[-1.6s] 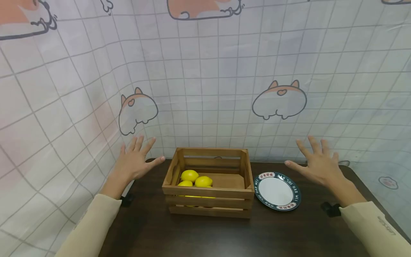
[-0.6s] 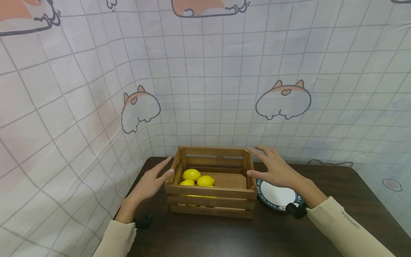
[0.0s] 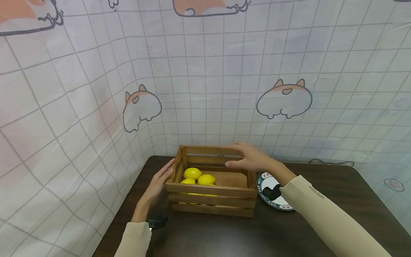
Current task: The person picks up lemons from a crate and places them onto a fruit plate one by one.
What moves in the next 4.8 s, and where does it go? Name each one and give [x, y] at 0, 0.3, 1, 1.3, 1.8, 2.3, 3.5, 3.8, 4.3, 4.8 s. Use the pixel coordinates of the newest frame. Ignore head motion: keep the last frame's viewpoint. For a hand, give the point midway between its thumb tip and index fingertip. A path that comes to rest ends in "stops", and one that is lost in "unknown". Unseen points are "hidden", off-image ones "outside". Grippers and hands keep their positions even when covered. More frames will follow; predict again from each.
yellow lemon: [206, 180] [206, 180] [206, 180] [206, 180] [206, 180] [206, 180] [207, 182] [207, 182] [205, 180] [203, 171]
right hand: [223, 155] [215, 153] [207, 153] [204, 158] [200, 164] [200, 171] [204, 180] [204, 180] [203, 177] [202, 170]

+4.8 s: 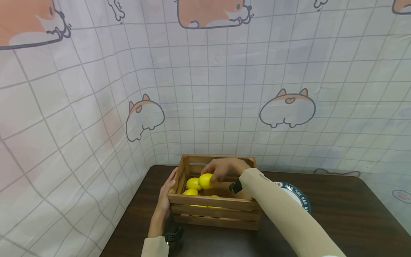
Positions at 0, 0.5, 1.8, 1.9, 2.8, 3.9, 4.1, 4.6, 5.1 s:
yellow lemon: [207, 181] [213, 172] [228, 165] [230, 164] [256, 169] [272, 179] [272, 181] [270, 186] [270, 192]
right hand: [205, 179] [211, 170] [225, 162] [227, 162] [255, 166] [270, 177] [269, 178] [268, 183] [267, 189]

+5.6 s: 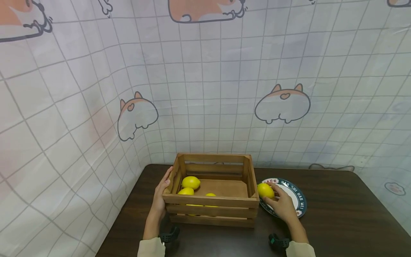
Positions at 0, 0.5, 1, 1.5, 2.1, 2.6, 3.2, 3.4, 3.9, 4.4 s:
right hand: [263, 187] [263, 187] [263, 187] [265, 187] [269, 187] [271, 178] [249, 174] [238, 173] [219, 161] [209, 162]

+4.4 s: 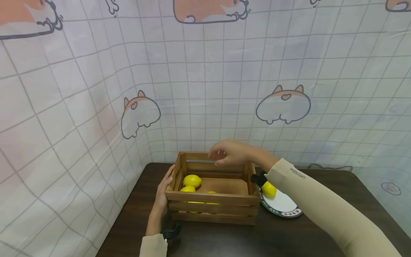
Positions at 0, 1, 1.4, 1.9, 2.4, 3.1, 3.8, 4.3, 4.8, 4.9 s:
yellow lemon: [212, 198] [212, 198] [212, 198] [212, 198] [212, 198] [212, 201] [212, 199] [209, 190] [206, 180] [206, 178]
right hand: [211, 160] [204, 179] [201, 185] [205, 190] [207, 195] [211, 197] [212, 195] [209, 190] [205, 179] [205, 178]

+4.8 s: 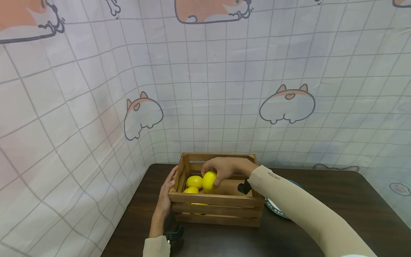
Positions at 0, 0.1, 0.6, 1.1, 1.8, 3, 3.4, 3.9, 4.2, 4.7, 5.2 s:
yellow lemon: [209, 181] [209, 180] [214, 175] [224, 172] [236, 168] [264, 170] [274, 176] [277, 183] [277, 188] [277, 195] [278, 198]
right hand: [208, 180] [208, 179] [211, 173] [220, 170] [232, 167] [262, 167] [271, 173] [273, 179] [273, 183] [273, 189] [274, 193]

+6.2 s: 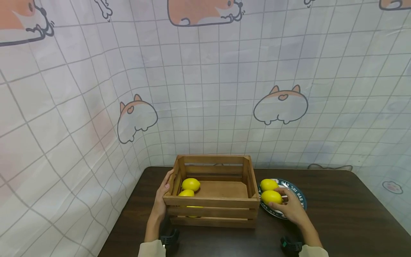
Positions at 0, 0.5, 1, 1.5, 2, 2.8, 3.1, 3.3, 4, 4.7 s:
right hand: [268, 194] [268, 193] [271, 191] [275, 186] [274, 179] [242, 174] [224, 176] [217, 178] [203, 172] [202, 182]

